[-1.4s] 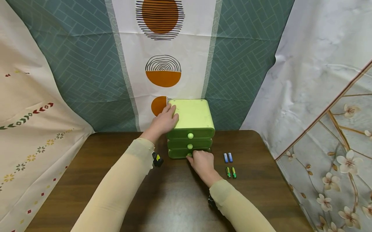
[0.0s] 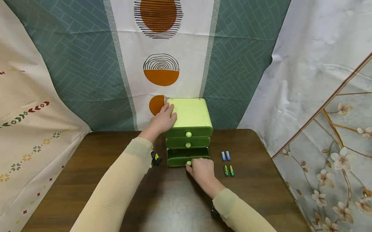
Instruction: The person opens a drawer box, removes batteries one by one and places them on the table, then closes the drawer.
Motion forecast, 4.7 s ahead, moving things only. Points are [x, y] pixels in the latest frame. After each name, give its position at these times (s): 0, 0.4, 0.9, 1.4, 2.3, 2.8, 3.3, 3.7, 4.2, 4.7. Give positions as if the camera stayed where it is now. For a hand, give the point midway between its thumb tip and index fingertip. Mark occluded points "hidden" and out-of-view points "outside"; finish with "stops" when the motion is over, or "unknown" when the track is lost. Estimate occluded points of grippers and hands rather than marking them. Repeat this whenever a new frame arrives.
green plastic drawer: [188, 158] [188, 160] [188, 162] [189, 164] [189, 164] stops
right hand: [190, 168] [190, 172] [191, 177] [191, 182] [193, 179] [185, 166] [182, 173] [181, 178] [177, 165] [174, 164]

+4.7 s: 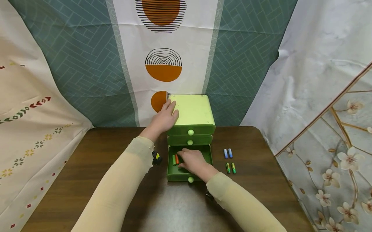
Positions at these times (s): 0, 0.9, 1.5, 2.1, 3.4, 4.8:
orange battery: [177, 159] [177, 159] [178, 159] [179, 160] [197, 161] [226, 169]
right hand: [176, 162] [175, 162] [176, 162] [177, 162] [195, 163] [224, 171]

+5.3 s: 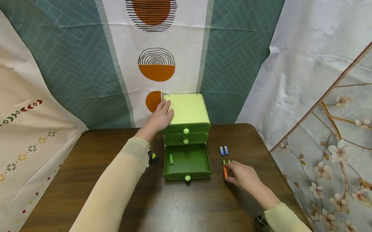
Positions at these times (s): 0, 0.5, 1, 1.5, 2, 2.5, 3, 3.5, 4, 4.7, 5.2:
orange battery: [225, 173] [227, 179] stops
right hand: [224, 175] [226, 182] [225, 183] [225, 183] [219, 171] [205, 163] [187, 159] [175, 159] [171, 161] stops

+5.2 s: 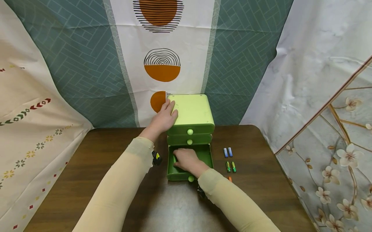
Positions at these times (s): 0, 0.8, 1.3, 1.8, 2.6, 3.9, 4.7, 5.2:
light green battery: [175, 159] [182, 158] [195, 158] [211, 162] [234, 171] [237, 181] stops
right hand: [173, 162] [180, 161] [191, 160] [208, 165] [231, 171] [234, 184] [234, 183] [233, 179]

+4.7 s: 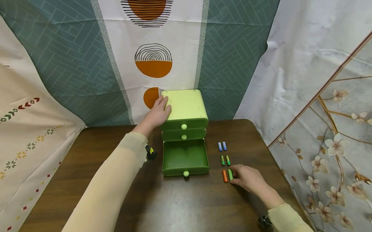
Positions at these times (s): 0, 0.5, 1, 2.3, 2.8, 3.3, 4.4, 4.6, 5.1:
green plastic drawer: [185, 159] [185, 159] [185, 159] [185, 159] [185, 159] [185, 158] [184, 153] [184, 151] [184, 149]
right hand: [228, 177] [227, 172] [219, 170] [189, 177] [186, 177] [185, 175] [185, 164] [185, 161] [184, 155]

